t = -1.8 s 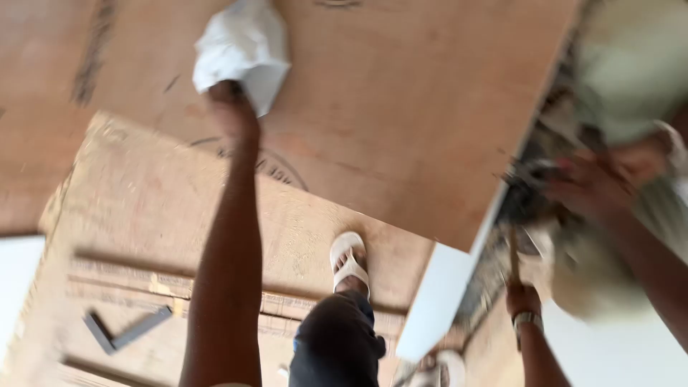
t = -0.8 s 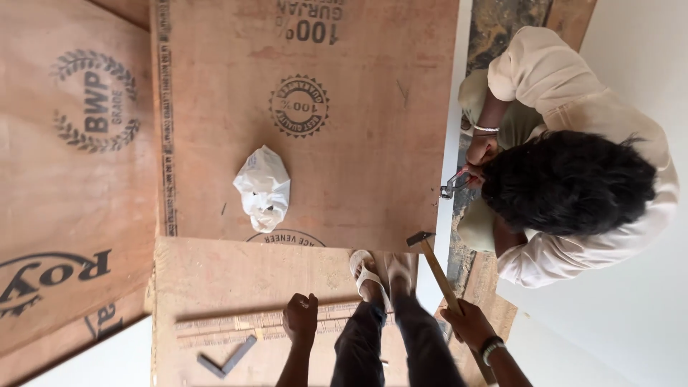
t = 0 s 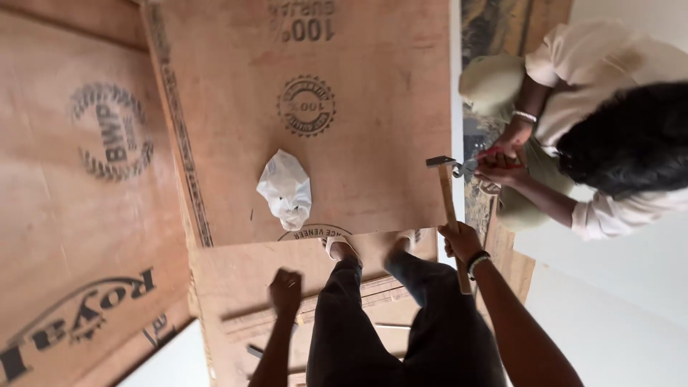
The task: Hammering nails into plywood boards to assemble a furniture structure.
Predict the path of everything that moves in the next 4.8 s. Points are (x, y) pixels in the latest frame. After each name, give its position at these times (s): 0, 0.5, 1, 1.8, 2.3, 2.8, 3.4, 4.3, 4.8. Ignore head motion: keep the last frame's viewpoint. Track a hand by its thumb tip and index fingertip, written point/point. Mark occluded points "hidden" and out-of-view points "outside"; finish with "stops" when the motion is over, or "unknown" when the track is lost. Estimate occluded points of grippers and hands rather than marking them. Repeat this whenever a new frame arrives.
wooden-handled hammer: (451, 217) (477, 251) (452, 215) (452, 94) (420, 50) (432, 39) (433, 26) outside outside
left hand: (294, 273)/(292, 278) (312, 220)/(309, 208) (425, 133)/(419, 130) (399, 31)/(401, 27) outside outside outside (316, 1)/outside outside
right hand: (439, 229)/(443, 237) (470, 264)/(476, 273) (443, 228)/(446, 237) (442, 114)/(443, 119) (410, 66)/(410, 70) (419, 56)/(420, 61) (418, 45)/(416, 51) outside outside

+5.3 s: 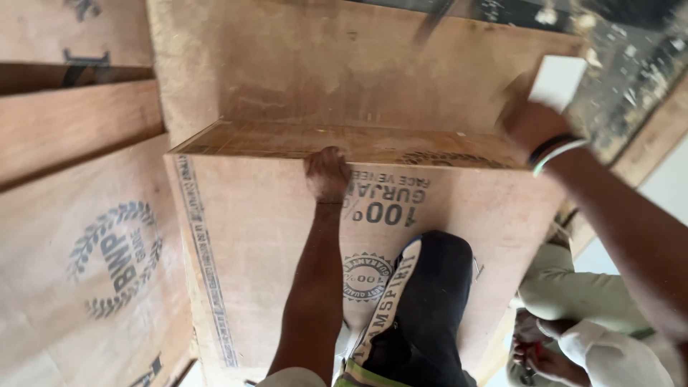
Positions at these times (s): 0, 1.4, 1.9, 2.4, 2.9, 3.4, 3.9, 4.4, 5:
wooden-handled hammer: (478, 65) (539, 336) (523, 375) (508, 379) (499, 364) (502, 361) (491, 347) (493, 346) (500, 378)
left hand: (340, 152)/(338, 152) (488, 267)/(495, 263) (510, 333)/(511, 331) (515, 326)/(518, 326) (518, 312)/(520, 313) (519, 315)/(518, 313) (514, 313)/(515, 311) (515, 312)/(515, 311) (523, 303)/(519, 294)
right hand: (507, 104)/(524, 82) (522, 347)/(524, 342) (512, 380)/(512, 372) (499, 385)/(497, 377) (488, 374)/(489, 365) (490, 379)/(493, 372) (477, 365)/(477, 360) (480, 366)/(479, 361) (483, 376)/(485, 372)

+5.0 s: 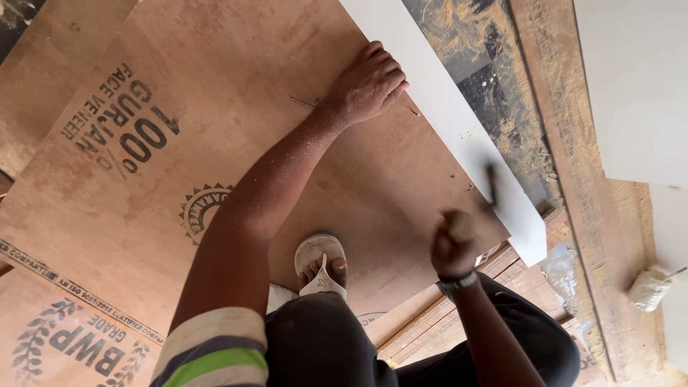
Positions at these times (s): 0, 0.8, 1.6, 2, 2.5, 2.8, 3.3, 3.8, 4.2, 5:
wooden-handled hammer: (473, 210) (477, 207) (441, 180) (504, 213) (458, 208) (463, 198) (427, 192) (434, 180) (459, 173) (448, 181)
left hand: (406, 87)/(395, 82) (407, 88)/(397, 82) (407, 87)/(399, 84) (367, 136)/(395, 81) stops
right hand: (445, 224)/(446, 217) (468, 221)/(469, 215) (462, 211)/(456, 213) (462, 235)/(440, 240) (444, 227)/(429, 227) (443, 225)/(425, 232) (435, 208)/(423, 220) (433, 211)/(419, 227) (452, 207)/(434, 224) (452, 200)/(441, 219)

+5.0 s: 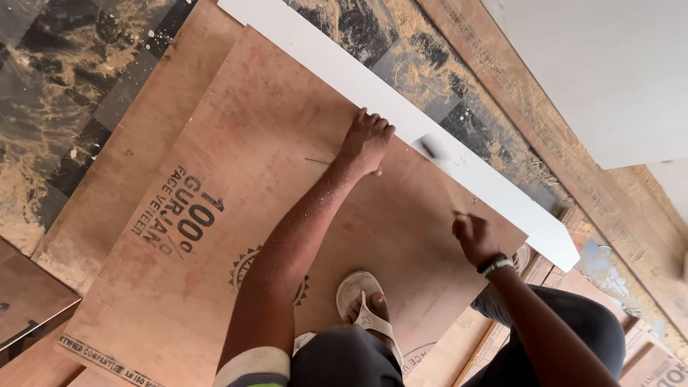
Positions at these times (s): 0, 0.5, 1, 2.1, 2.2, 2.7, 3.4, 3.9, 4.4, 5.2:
wooden-handled hammer: (454, 196) (464, 184) (453, 147) (346, 103) (351, 104) (345, 102) (384, 59) (397, 73) (417, 100) (415, 94)
white plastic bag of nails: (303, 342) (303, 342) (303, 342) (299, 331) (276, 304) (227, 245) (209, 252) (215, 245) (210, 237) (210, 237)
left hand: (379, 173)/(386, 124) (270, 151)/(211, 119) (227, 162)/(169, 147) (282, 334)/(279, 353) (260, 305)/(247, 326) (216, 280)/(223, 286) (211, 259)/(205, 263) (184, 266)/(181, 261) (250, 158)/(245, 160) (317, 91)/(318, 92)
right hand: (462, 210)/(459, 232) (479, 201)/(501, 228) (479, 156)/(516, 170) (379, 117)/(385, 115) (381, 117)/(388, 114) (379, 116)/(383, 114) (384, 83)/(389, 92) (401, 97)/(407, 104) (422, 126)/(423, 130) (420, 123)/(416, 125)

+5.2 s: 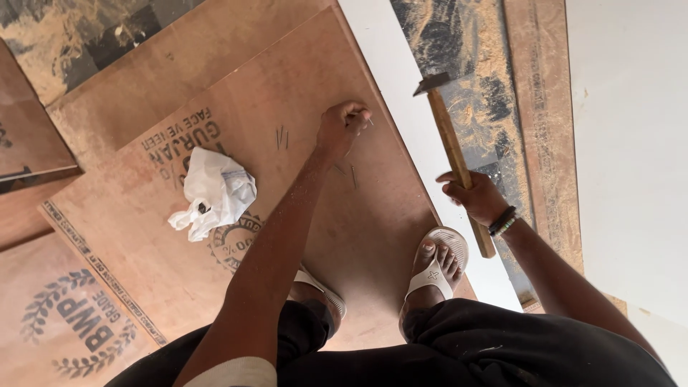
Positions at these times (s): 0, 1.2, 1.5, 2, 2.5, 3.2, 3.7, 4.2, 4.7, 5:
wooden-handled hammer: (454, 156) (457, 171) (439, 163) (429, 158) (432, 166) (455, 155) (468, 165) (426, 164) (434, 147) (433, 161)
thin steel nail: (367, 119) (377, 111) (378, 108) (380, 109) (381, 115) (378, 117) (378, 117) hidden hidden hidden
left hand: (366, 113)/(368, 114) (374, 113)/(375, 110) (374, 113)/(376, 110) (378, 114)/(377, 110) (381, 116)/(378, 112) (358, 108)/(361, 88) (359, 112)/(368, 86) (355, 119)/(359, 91) (356, 119)/(366, 90) (356, 120)/(364, 83)
right hand: (444, 184)/(440, 182) (456, 193)/(451, 185) (451, 201)/(444, 188) (446, 202)/(448, 175) (451, 199)/(448, 183) (448, 203)/(445, 192) (447, 199)/(446, 190) (445, 197)/(443, 192) (449, 189)/(448, 184) (454, 190)/(456, 187)

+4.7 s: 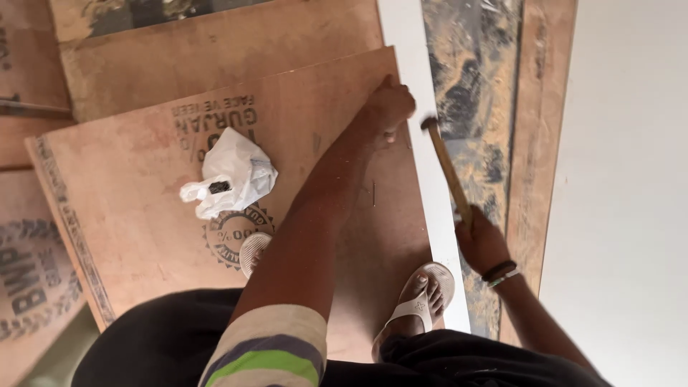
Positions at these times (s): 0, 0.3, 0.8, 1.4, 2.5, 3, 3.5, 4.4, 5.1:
wooden-handled hammer: (453, 183) (445, 196) (453, 182) (460, 208) (460, 193) (496, 188) (465, 211) (462, 214) (464, 217)
thin steel nail: hidden hidden hidden hidden hidden hidden hidden (326, 150) (382, 89)
left hand: (386, 142)/(401, 120) (386, 143)/(400, 113) (384, 139)/(399, 112) (386, 139)/(378, 67) (370, 106)/(378, 75) (398, 135)/(401, 120) (384, 176)/(392, 162) (321, 144)/(308, 141) (385, 86)/(383, 81)
right hand: (459, 222)/(457, 218) (459, 225)/(460, 224) (455, 221)/(455, 217) (449, 225)/(447, 222) (452, 218)/(451, 221) (473, 213)/(470, 217) (451, 234)/(450, 238) stops

